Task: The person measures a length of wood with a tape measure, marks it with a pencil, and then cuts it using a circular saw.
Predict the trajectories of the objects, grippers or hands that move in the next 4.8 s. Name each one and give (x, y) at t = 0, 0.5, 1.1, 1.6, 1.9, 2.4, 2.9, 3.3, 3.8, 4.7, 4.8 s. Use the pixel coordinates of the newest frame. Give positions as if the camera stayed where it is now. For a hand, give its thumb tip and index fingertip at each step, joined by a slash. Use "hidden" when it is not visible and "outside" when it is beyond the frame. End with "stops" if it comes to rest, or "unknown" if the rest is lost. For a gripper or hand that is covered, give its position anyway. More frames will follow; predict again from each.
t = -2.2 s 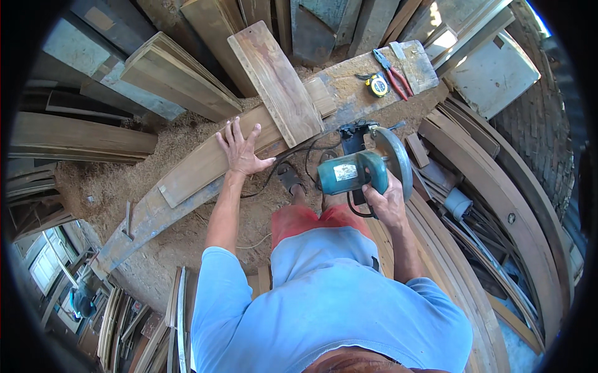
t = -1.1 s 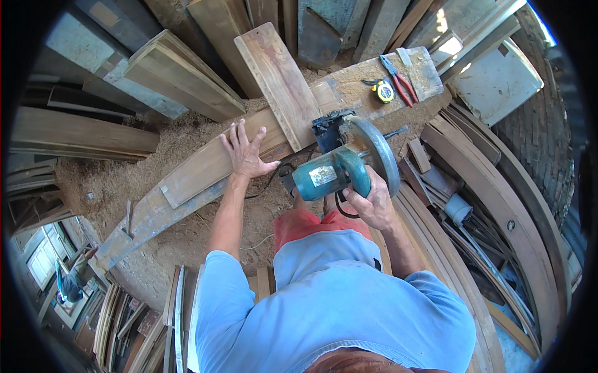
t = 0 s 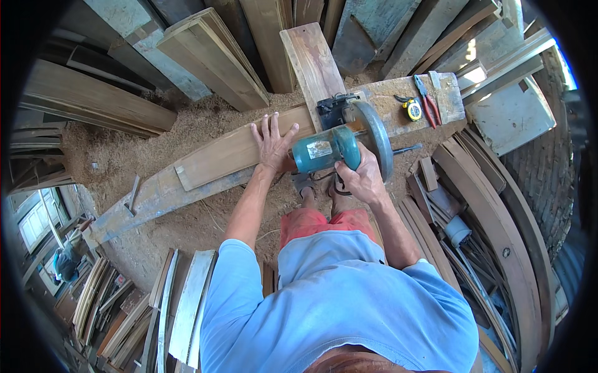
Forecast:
teal circular saw: (342, 142) (338, 132) (333, 119) (330, 111) (330, 108) (325, 89) (411, 186) (400, 202) (398, 198) (380, 185) (377, 175)
left hand: (295, 157)/(295, 125) (299, 161)/(297, 124) (301, 163)/(292, 120) (301, 162)/(295, 122) (300, 163)/(294, 122) (298, 164)/(291, 126) (294, 158)/(294, 120) (279, 160)/(288, 121) (276, 163)/(286, 125) (281, 166)/(288, 127) (280, 167)/(287, 127)
right hand: (339, 165)/(339, 151) (335, 151)/(336, 140) (330, 135)/(333, 126) (328, 125)/(331, 117) (326, 123)/(330, 114) (323, 103)/(328, 94) (410, 199)/(415, 186) (399, 202)/(405, 199) (386, 197)/(389, 195) (356, 177)/(357, 174) (357, 178)/(358, 176)

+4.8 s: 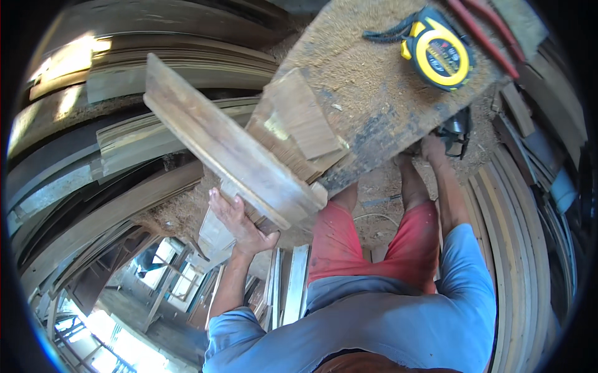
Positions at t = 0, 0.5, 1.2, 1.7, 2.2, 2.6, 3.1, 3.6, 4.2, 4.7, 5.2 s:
teal circular saw: (450, 133) (442, 144) stops
wooden T-square saw guide: (232, 149) (232, 149) (190, 208) (207, 234) (204, 226) (200, 234) stops
yellow tape measure: (439, 52) (439, 52) (439, 52) (439, 52) (439, 52) (439, 52) (439, 52) (414, 30) (220, 276) (249, 253) (222, 251)
small wooden offcut: (303, 115) (322, 100) (507, 183) (181, 179) hidden hidden hidden hidden hidden hidden hidden
left hand: (276, 221)/(239, 195) (283, 208)/(251, 175) (226, 220)/(226, 214) (245, 235)/(248, 234) (245, 238)/(243, 244) (257, 214)/(233, 201) (282, 217)/(256, 193) (286, 212)/(256, 187) (241, 210)/(254, 203) (282, 213)/(288, 210) (237, 218)/(239, 212)
right hand: (425, 146)/(426, 142) (337, 108)/(364, 81) (526, 170)/(521, 166) (181, 167)/(181, 143) (204, 198)/(198, 180) (391, 72)/(405, 43) (428, 81)/(453, 43) (419, 27)/outside (216, 197)/(234, 208) (281, 231)/(284, 205) (274, 209)/(262, 187)

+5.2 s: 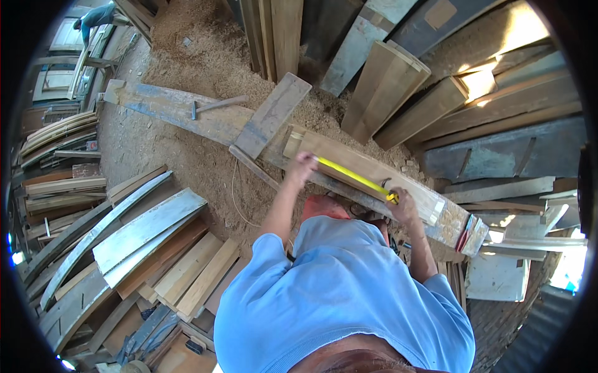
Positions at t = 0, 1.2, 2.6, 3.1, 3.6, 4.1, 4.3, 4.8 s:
yellow tape measure: (392, 197) (436, 218) (433, 213) (432, 209) (432, 210) (432, 209) (416, 213) (435, 237)
left hand: (317, 159)/(315, 157) (265, 137)/(263, 137) (266, 134)/(264, 135) (263, 129)/(261, 130) (264, 132)/(262, 132) (265, 131)/(263, 131) (269, 129)/(264, 128) (355, 195)/(361, 163)
right hand: (387, 203)/(391, 191) (433, 223)/(437, 209) (434, 219)/(438, 207) (434, 216)/(440, 203) (434, 216)/(440, 203) (433, 215)/(438, 202) (422, 220)/(424, 206) (428, 232)/(434, 225)

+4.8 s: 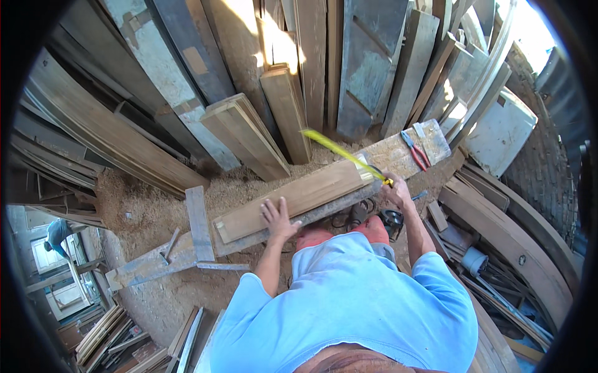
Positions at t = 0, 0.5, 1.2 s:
yellow tape measure: (388, 183) (393, 162) (392, 182)
long light wooden plank: (294, 198) (294, 198) (297, 132)
left hand: (297, 223)/(275, 199) (299, 215)/(294, 177) (295, 172)/(263, 132)
right hand: (381, 185)/(382, 173) (387, 161)/(400, 155) (364, 86)/(360, 84)

